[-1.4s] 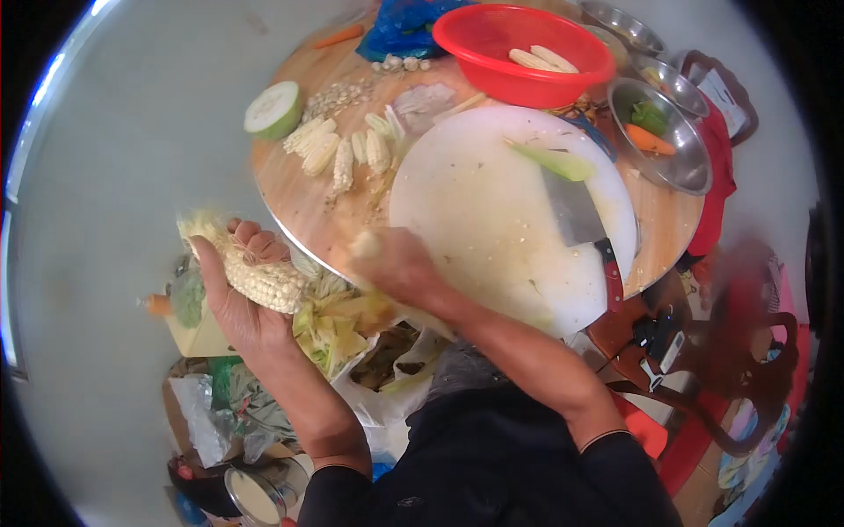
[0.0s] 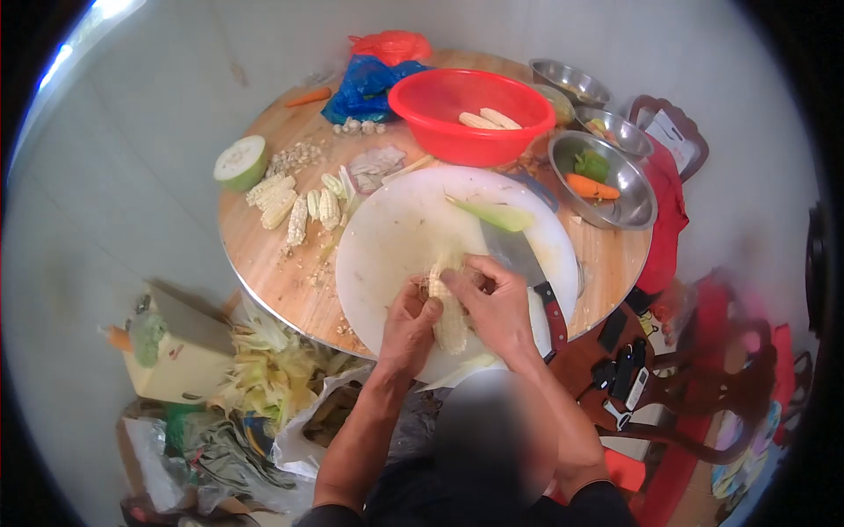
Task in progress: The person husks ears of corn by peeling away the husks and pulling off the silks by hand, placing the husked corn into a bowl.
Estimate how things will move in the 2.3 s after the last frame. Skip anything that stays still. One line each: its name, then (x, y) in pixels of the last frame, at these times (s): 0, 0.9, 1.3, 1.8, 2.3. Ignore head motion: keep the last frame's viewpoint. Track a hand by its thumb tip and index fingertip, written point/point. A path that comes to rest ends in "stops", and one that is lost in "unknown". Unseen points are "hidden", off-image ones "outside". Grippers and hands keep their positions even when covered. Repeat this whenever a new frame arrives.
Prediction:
pale ear of corn: (447, 314) (428, 300) (446, 317) stops
tuft of corn silk: (451, 266) (534, 289) (477, 274) (499, 269) (487, 281)
left hand: (439, 292)/(440, 272) (399, 276)/(428, 269) (434, 293)/(450, 282) (436, 297)/(451, 280) (430, 290)/(454, 286)
right hand: (454, 276)/(457, 270) (556, 288)/(547, 282) (451, 275)/(448, 277) (503, 265)/(490, 266) (468, 275)/(460, 267)

